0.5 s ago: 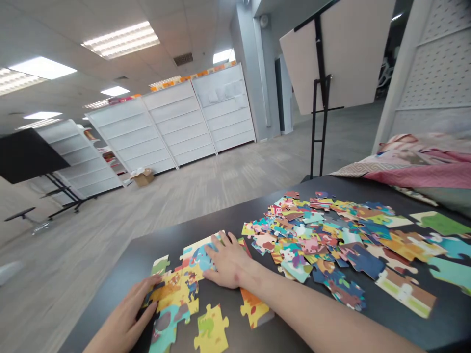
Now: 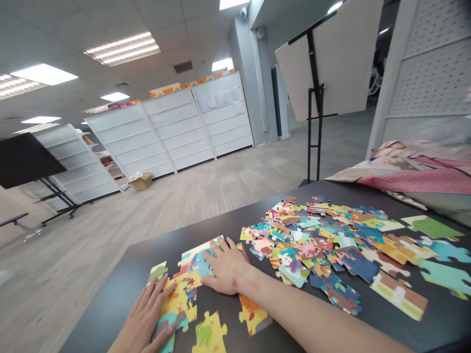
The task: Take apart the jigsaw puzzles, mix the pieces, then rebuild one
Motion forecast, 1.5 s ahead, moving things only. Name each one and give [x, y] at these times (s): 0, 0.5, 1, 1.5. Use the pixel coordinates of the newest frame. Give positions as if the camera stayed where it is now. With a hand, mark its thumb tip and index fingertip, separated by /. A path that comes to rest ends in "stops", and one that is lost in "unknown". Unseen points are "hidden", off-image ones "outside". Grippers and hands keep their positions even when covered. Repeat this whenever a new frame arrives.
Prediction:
left hand: [163, 315]/[168, 280] [154, 304]/[162, 278] [172, 335]/[177, 307] outside/[200, 331]
right hand: [200, 280]/[203, 252] [199, 273]/[203, 251] [253, 244]/[243, 243] outside/[243, 311]

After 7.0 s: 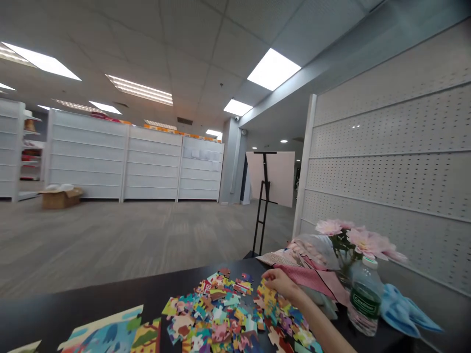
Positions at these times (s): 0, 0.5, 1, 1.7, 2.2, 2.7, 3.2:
yellow puzzle piece with grass tuft: [263, 287] [145, 337] outside outside outside outside outside
right hand: [260, 284]/[262, 281] [155, 332]/[152, 318] outside outside outside outside/[116, 343] outside

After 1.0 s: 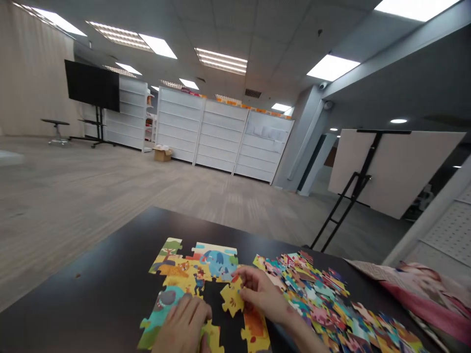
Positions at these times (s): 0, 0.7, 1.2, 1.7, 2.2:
yellow puzzle piece with grass tuft: [233, 297] [235, 319] [231, 316] [237, 291] [240, 308]
right hand: [238, 296]/[232, 279] [235, 289]/[227, 288] [232, 315]/[227, 280] [238, 292]/[237, 274] [235, 301]/[226, 283]

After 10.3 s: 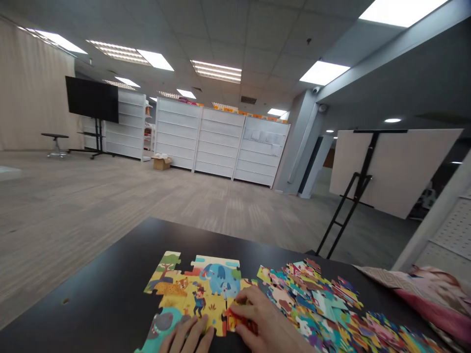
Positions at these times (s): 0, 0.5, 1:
right hand: [241, 329]/[230, 324] [249, 331]/[228, 317] [265, 301]/[246, 289]

